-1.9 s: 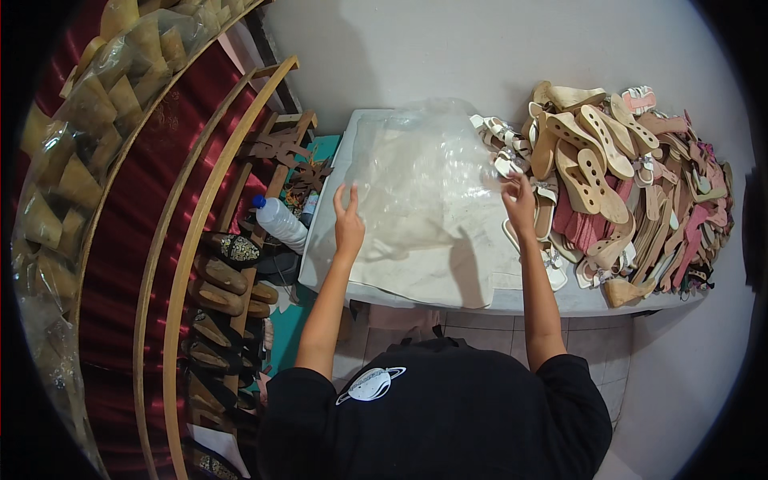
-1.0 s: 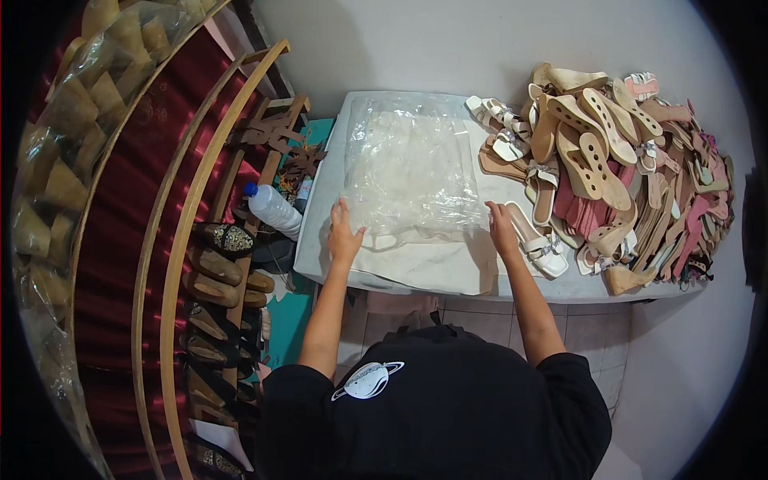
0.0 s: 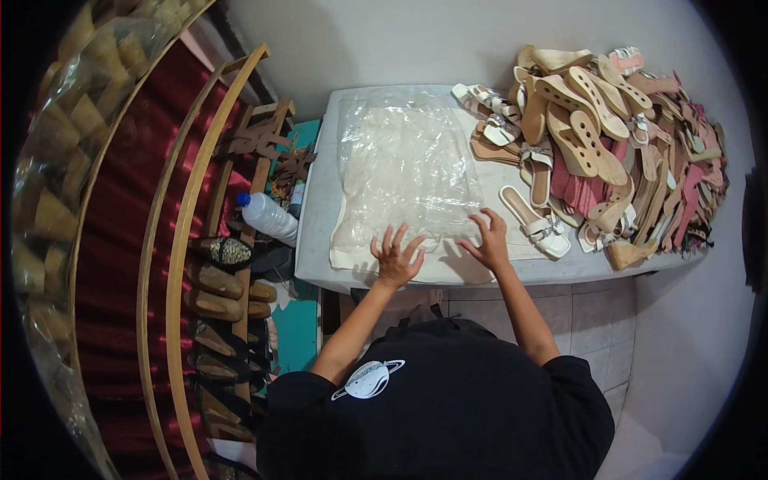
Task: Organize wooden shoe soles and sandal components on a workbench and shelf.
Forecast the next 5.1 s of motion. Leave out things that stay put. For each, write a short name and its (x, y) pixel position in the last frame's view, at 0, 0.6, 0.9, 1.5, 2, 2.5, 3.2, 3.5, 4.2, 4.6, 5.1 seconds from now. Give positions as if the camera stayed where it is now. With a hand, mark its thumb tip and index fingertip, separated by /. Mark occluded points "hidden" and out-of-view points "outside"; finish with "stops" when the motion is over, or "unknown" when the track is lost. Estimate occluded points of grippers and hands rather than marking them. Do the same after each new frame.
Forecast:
wooden wedge sole with holes: (568, 143) (568, 143) (568, 143) (570, 146) (567, 141) (556, 151) (556, 171) (540, 205) (513, 243) (484, 254) (504, 245)
wooden wedge sole with holes: (596, 149) (596, 149) (596, 149) (596, 149) (587, 153) (577, 169) (573, 181) stops
left hand: (420, 250)/(421, 238) (496, 238)/(504, 223) (530, 225)/(537, 202) (586, 183)/(574, 153) (577, 171)/(558, 143) (558, 175)/(545, 156) (585, 224)/(577, 192) (536, 214)/(525, 185) (471, 241)/(452, 225) (446, 254)/(429, 240) (498, 234)/(494, 217)
right hand: (461, 241)/(472, 217) (517, 250)/(522, 237) (550, 233)/(556, 219) (590, 200)/(601, 180) (591, 193)/(598, 173) (574, 194)/(584, 172) (556, 218)/(569, 190) (554, 245)/(561, 217) (541, 264)/(535, 232) (522, 267)/(516, 237) (517, 264)/(525, 224)

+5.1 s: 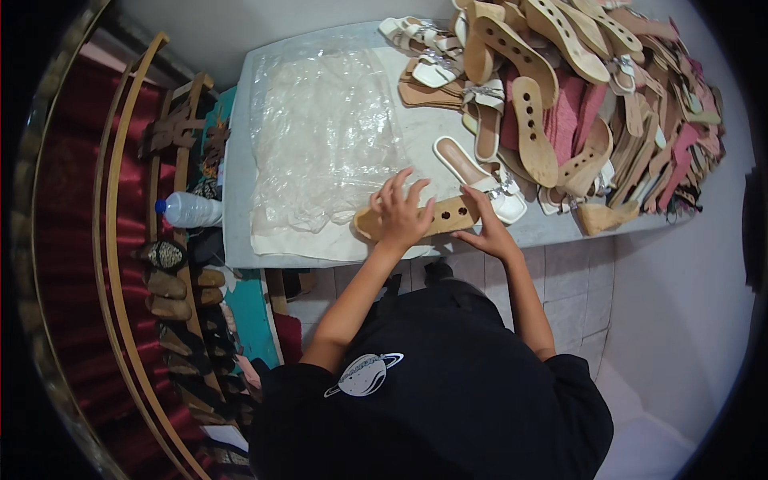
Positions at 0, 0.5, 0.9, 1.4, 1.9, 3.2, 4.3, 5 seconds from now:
wooden wedge sole with holes: (533, 131) (533, 131) (531, 136) (502, 145) (426, 212) stops
left hand: (429, 202)/(422, 182) (509, 162)/(524, 138) (514, 124)/(536, 122) (473, 150)/(496, 125) (413, 234)/(414, 194) (422, 238)/(418, 200) (429, 241)/(428, 198) (428, 245)/(428, 203)
right hand: (456, 235)/(466, 188) (518, 191)/(541, 167) (524, 181)/(545, 159) (504, 173)/(523, 128) (451, 232)/(437, 188) (458, 237)/(438, 192) (468, 248)/(486, 178) (457, 245)/(460, 186)

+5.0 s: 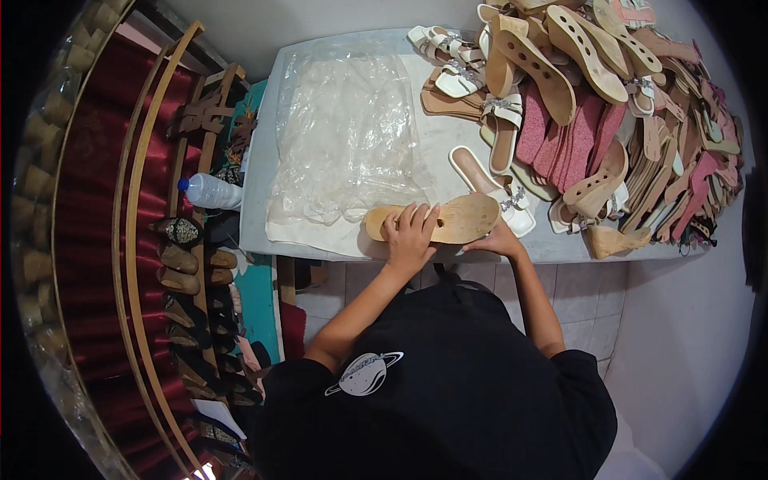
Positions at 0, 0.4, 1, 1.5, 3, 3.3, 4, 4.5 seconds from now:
clear plastic bag: (347, 130) (347, 130) (347, 130) (347, 130) (337, 120) (333, 109) stops
wooden wedge sole with holes: hidden hidden hidden (409, 255) (354, 195) hidden hidden hidden
wooden wedge sole with holes: (434, 222) (434, 220) (436, 226) (416, 229) (374, 184) (356, 174) (356, 184) (352, 136)
left hand: (434, 250)/(437, 208) (434, 248)/(437, 207) (436, 255)/(437, 212) (314, 219)/(312, 207) (298, 163)/(303, 147) (303, 159)/(308, 137) (308, 129)/(314, 87) (300, 161)/(312, 130)
right hand: (462, 252)/(471, 195) (465, 250)/(469, 193) (467, 255)/(467, 202) (450, 253)/(451, 199) (383, 225)/(407, 182) (359, 207)/(390, 170) (363, 216)/(389, 175) (359, 173)/(372, 150)

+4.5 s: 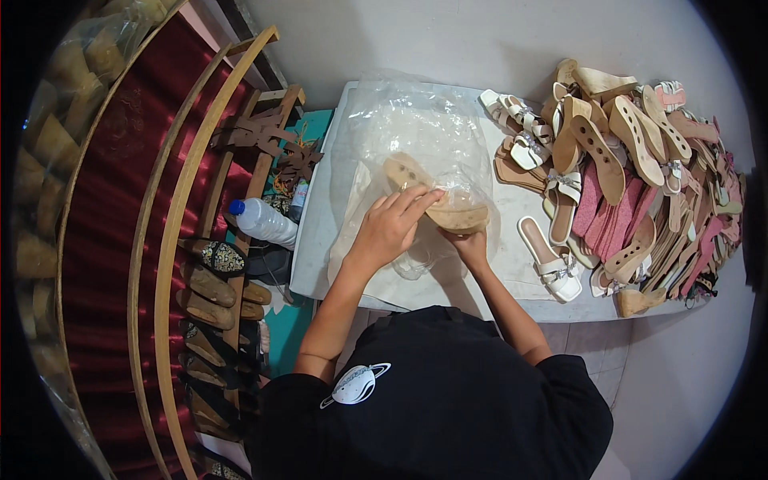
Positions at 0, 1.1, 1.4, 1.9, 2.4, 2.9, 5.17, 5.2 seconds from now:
clear plastic bag: (422, 168) (422, 171) (422, 175) (429, 207) (429, 211) (426, 209) (428, 217) (429, 217)
wooden wedge sole with holes: hidden hidden hidden hidden hidden (412, 197) (403, 154) (403, 153)
wooden wedge sole with holes: (434, 194) (433, 182) (436, 180) (433, 176) (428, 181) (427, 182) (413, 138) (413, 136)
left hand: (411, 217)/(439, 191) (421, 273)/(428, 251) (427, 257)/(425, 254) (436, 301)/(437, 290) (420, 200)/(408, 194) (493, 256)/(471, 208) (456, 210)/(429, 184) (456, 210)/(428, 183)
right hand: (439, 232)/(451, 211) (446, 217)/(455, 204) (445, 215)/(453, 198) (445, 209)/(457, 177) (438, 214)/(459, 192) (450, 217)/(454, 203) (431, 160)/(442, 141) (429, 157)/(440, 138)

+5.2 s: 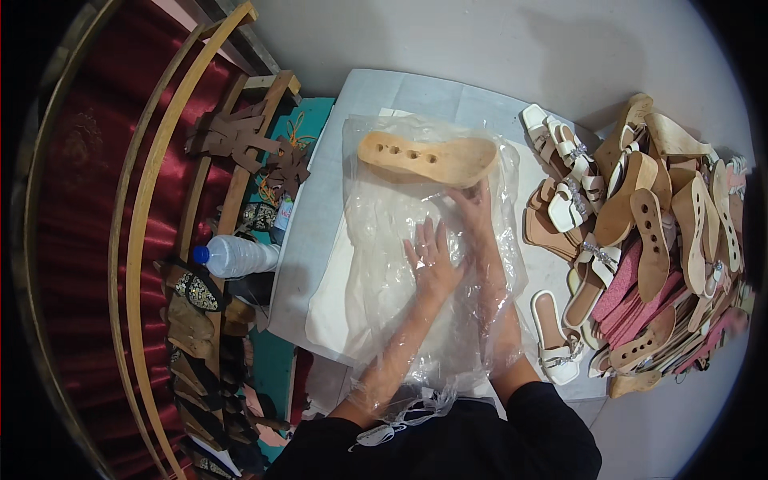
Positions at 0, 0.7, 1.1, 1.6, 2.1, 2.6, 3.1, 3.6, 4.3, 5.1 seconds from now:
clear plastic bag: (434, 254) (435, 239) (437, 231) (439, 225) (441, 221) (440, 214) (439, 214) (441, 229) (429, 261) (434, 245)
wooden wedge sole with holes: (414, 178) (418, 167) (417, 154) (419, 149) (428, 139) stops
wooden wedge sole with holes: (430, 157) (428, 143) (429, 130) (428, 123) (436, 112) (437, 108) (436, 115) stops
left hand: (467, 257)/(439, 223) (397, 172)/(361, 171) (413, 178)/(374, 157) unknown
right hand: (446, 193)/(464, 166) (461, 174)/(476, 159) (451, 169)/(473, 153) (450, 172)/(474, 150) (449, 155)/(476, 141) (434, 175)/(472, 140) (434, 183)/(474, 139) (440, 186)/(479, 158) (507, 198)/(501, 178) (447, 271)/(463, 246)

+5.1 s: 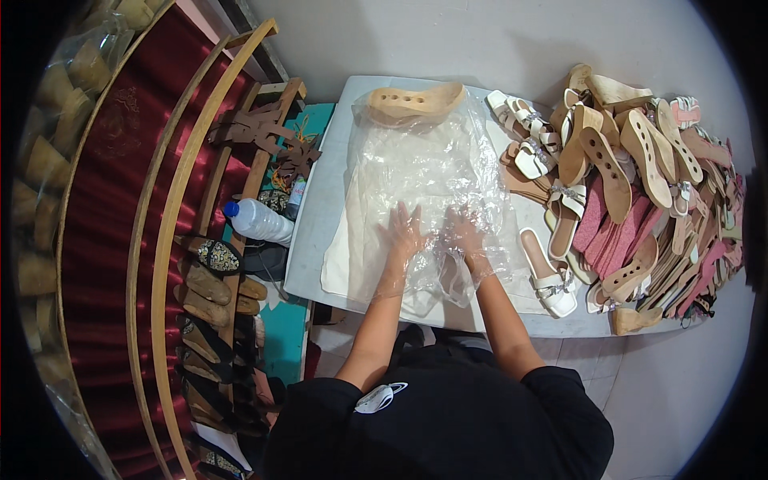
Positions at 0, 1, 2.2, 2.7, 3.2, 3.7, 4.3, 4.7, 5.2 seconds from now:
wooden wedge sole with holes: (608, 172) (608, 172) (607, 167) (603, 220) (589, 212) (603, 199) (592, 213) (554, 266) (495, 296)
wooden wedge sole with holes: (648, 157) (648, 157) (648, 157) (648, 157) (648, 157) (642, 151) (654, 174) (612, 249) (535, 304)
left hand: (435, 235)/(413, 202) (453, 321)/(452, 289) (585, 217)/(573, 175) (575, 223)/(573, 149) (562, 218)/(560, 184) (580, 202)/(575, 173) (568, 221)/(561, 188) (530, 279)/(518, 249) (473, 310)/(455, 284)
right hand: (438, 231)/(449, 210) (464, 316)/(467, 292) (607, 200)/(608, 199) (617, 241)/(606, 242) (635, 211)/(640, 199) (625, 155)/(637, 130) (639, 162)/(649, 127) (594, 238)/(601, 189) (530, 275)/(547, 228)

